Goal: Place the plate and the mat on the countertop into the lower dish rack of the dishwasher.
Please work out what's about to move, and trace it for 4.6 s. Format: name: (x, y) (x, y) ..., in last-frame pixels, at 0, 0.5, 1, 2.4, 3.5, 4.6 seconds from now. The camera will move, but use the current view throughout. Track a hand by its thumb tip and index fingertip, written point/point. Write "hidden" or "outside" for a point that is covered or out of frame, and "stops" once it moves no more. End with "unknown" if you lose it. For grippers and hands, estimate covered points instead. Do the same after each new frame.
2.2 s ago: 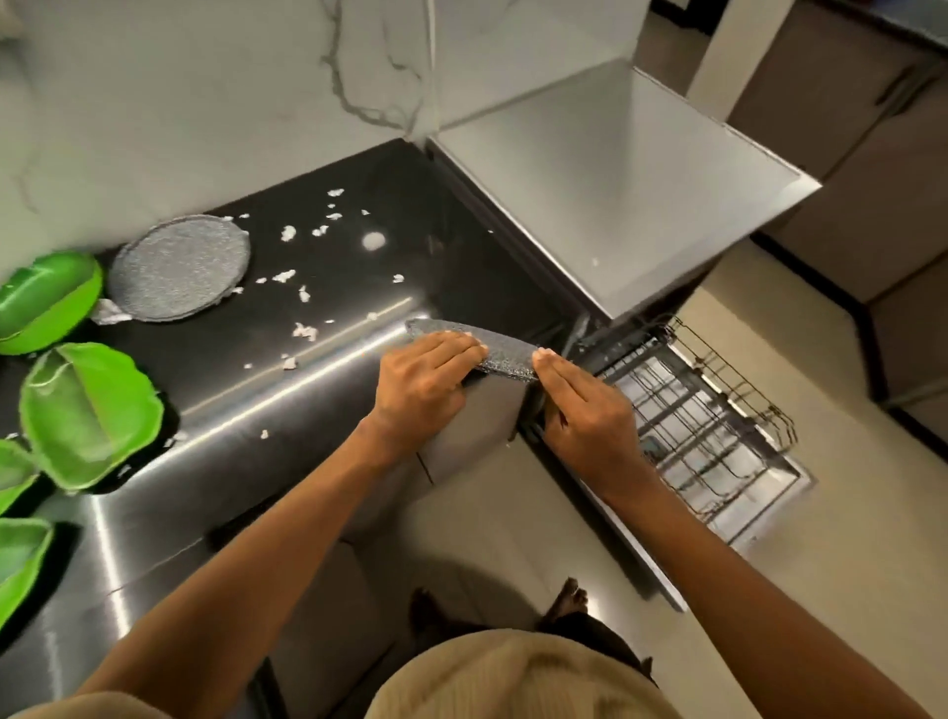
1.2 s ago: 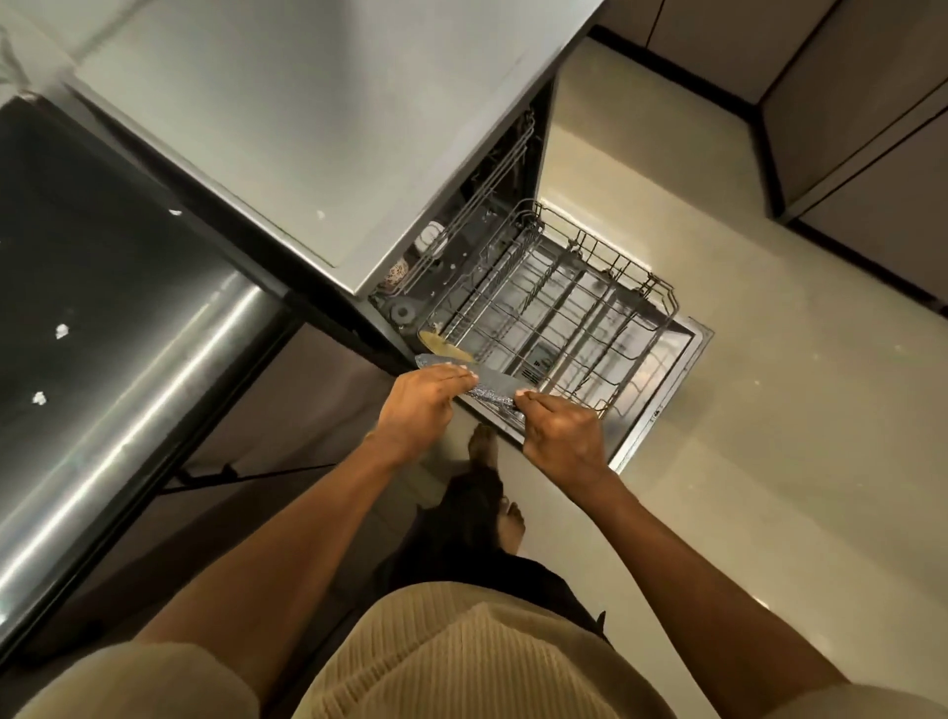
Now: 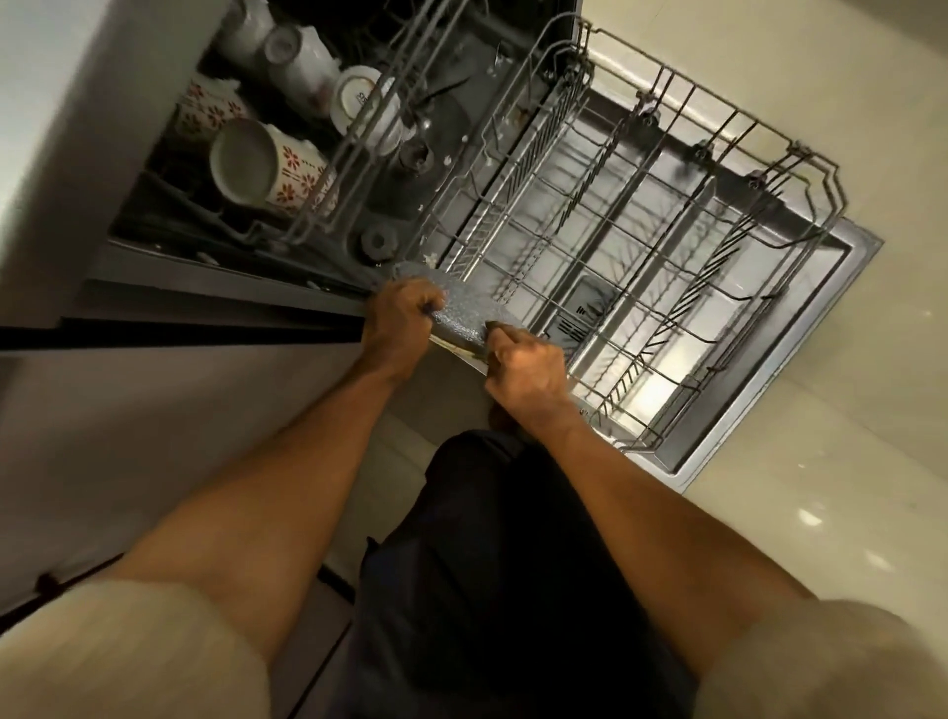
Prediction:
grey speckled plate: (456, 308) (462, 310) (461, 302) (461, 294) (458, 291) (464, 276)
left hand: (410, 325)/(437, 309) (411, 326)/(436, 312) (400, 315)/(425, 299) (430, 334)/(437, 270) (411, 302)/(431, 274) (423, 300)/(431, 284)
right hand: (508, 371)/(494, 349) (508, 368)/(491, 353) (499, 365)/(493, 339) (497, 335)/(491, 307) (475, 351)/(477, 314) (473, 321)/(471, 306)

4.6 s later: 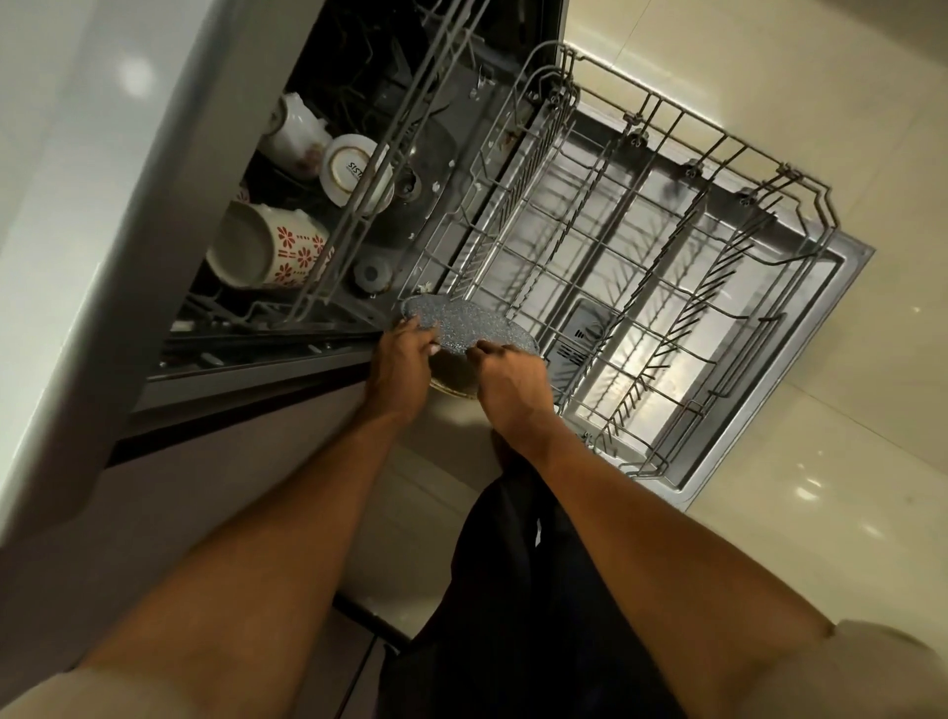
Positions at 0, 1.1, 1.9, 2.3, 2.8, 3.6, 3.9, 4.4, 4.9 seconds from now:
grey speckled plate: (465, 329) (442, 356) stops
left hand: (424, 350)/(431, 332) (428, 586)/(361, 496) outside outside outside outside outside outside outside
right hand: (477, 371)/(473, 354) (437, 603)/(423, 491) outside outside outside outside outside outside outside

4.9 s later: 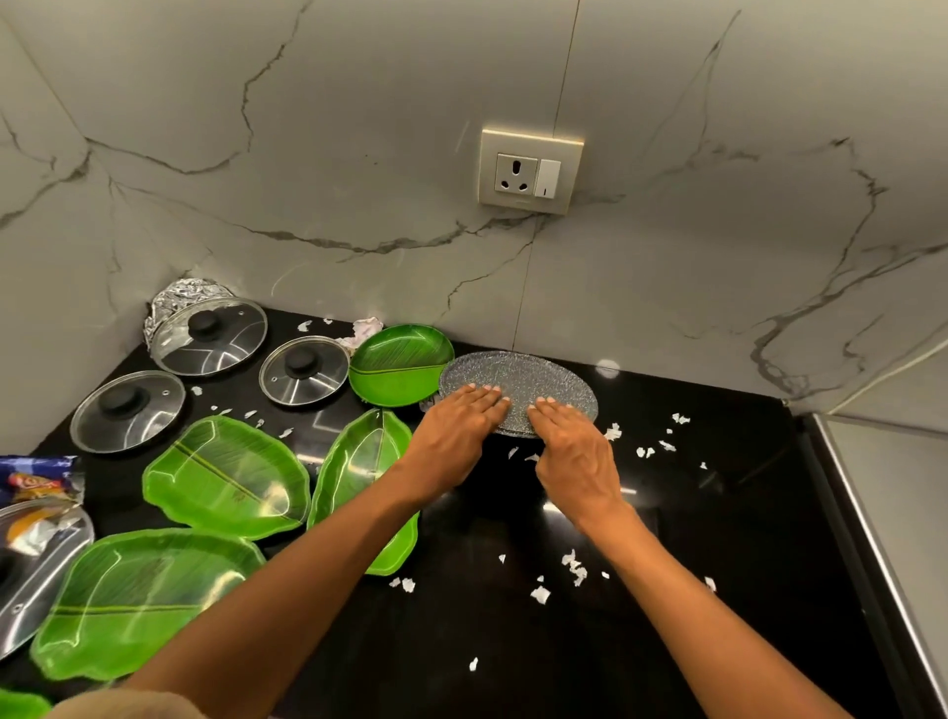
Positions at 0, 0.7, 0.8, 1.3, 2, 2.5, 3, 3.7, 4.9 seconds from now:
grey speckled plate: (517, 393) (632, 553) (673, 608) outside outside outside outside outside outside
left hand: (477, 425)/(503, 402) (579, 598)/(613, 564) (613, 648)/(654, 619) outside outside outside outside outside outside
right hand: (560, 455)/(537, 416) (679, 662)/(654, 606) outside/(700, 670) outside outside outside outside outside outside

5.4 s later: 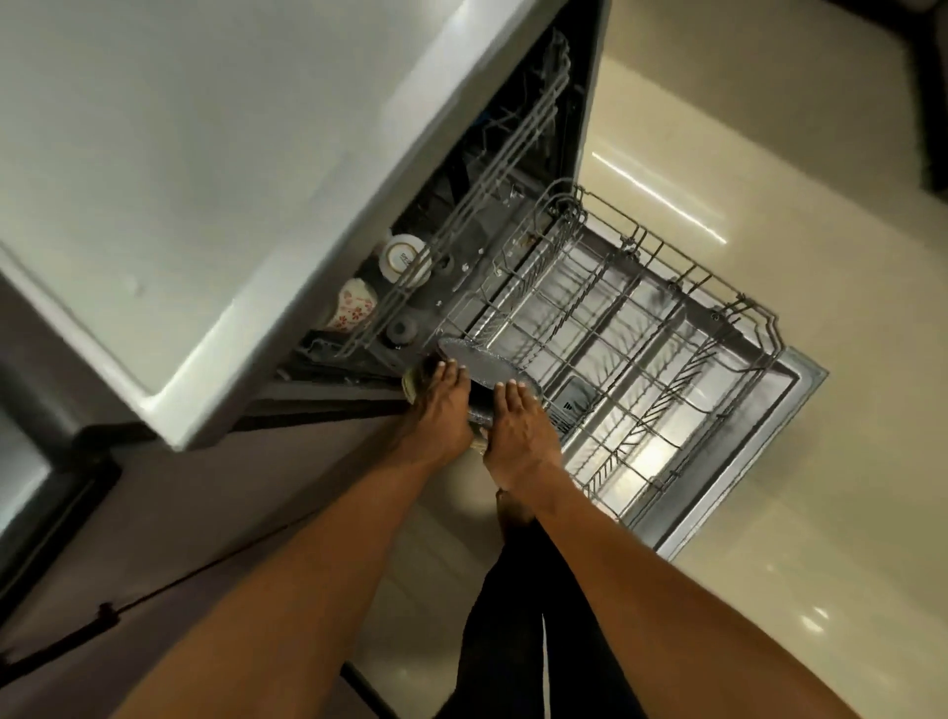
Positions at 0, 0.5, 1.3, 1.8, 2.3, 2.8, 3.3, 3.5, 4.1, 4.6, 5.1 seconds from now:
left hand: (463, 414)/(456, 355) (350, 533)/(323, 442) outside outside outside outside outside outside outside outside outside
right hand: (488, 428)/(501, 372) (382, 523)/(367, 433) outside outside outside outside outside outside outside outside outside

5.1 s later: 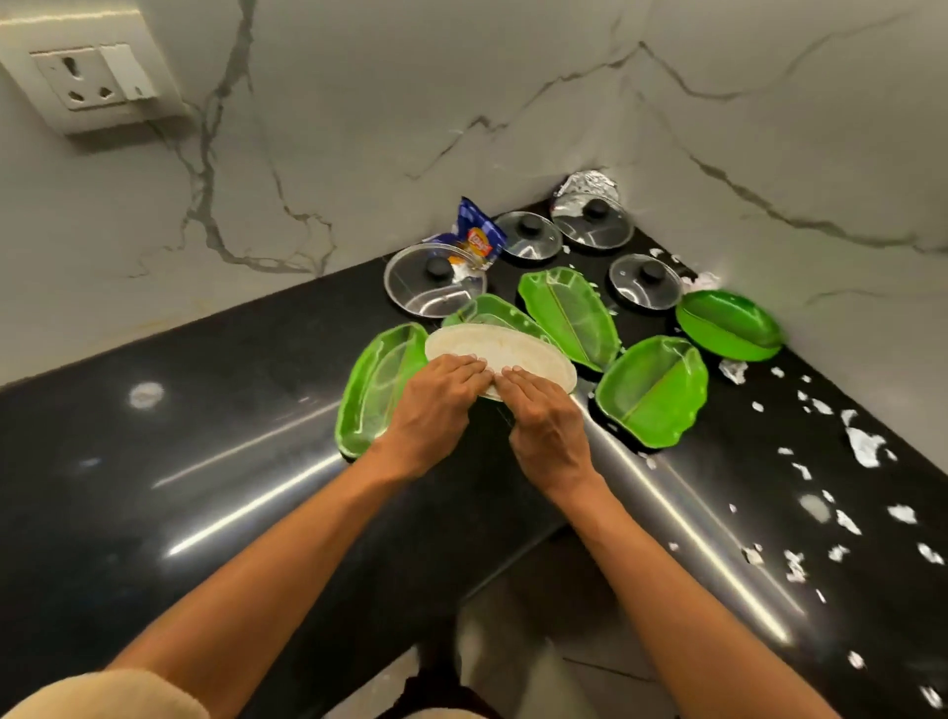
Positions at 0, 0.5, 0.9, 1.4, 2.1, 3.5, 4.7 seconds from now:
round white plate: (501, 360) (676, 586) outside outside outside outside outside
left hand: (465, 389)/(484, 374) (621, 615)/(654, 602) outside outside outside outside outside
right hand: (531, 409)/(503, 379) (692, 671)/(676, 617) outside outside outside outside outside

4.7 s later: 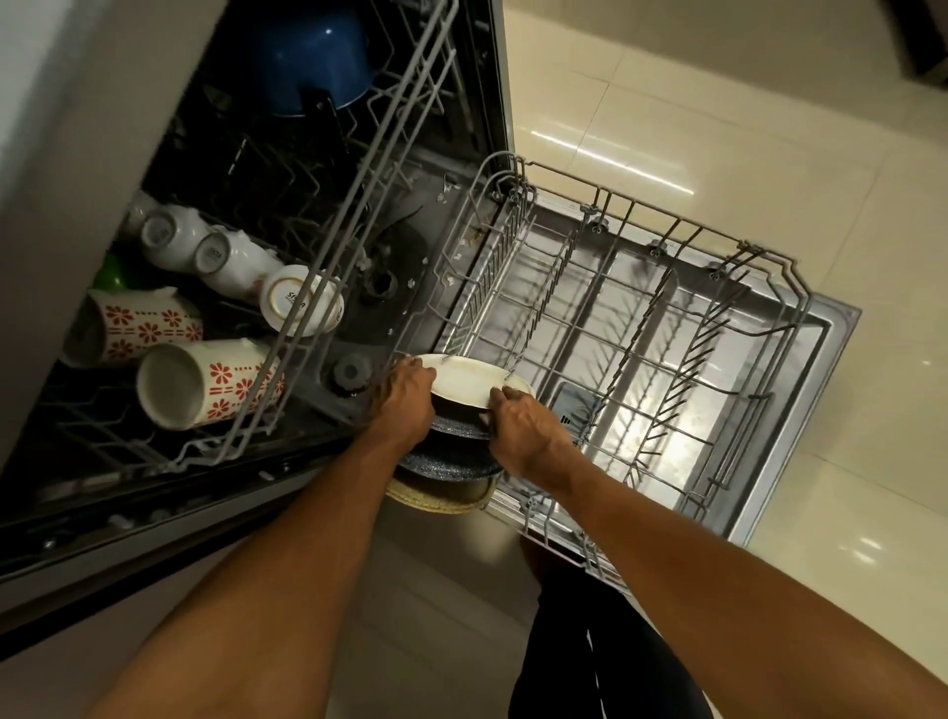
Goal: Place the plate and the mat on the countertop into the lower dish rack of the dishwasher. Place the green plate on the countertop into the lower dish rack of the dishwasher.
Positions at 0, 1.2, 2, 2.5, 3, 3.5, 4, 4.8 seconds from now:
round white plate: (470, 381) outside hidden hidden hidden hidden hidden hidden
left hand: (414, 394)/(428, 369) outside unknown
right hand: (495, 421)/(495, 405) outside unknown

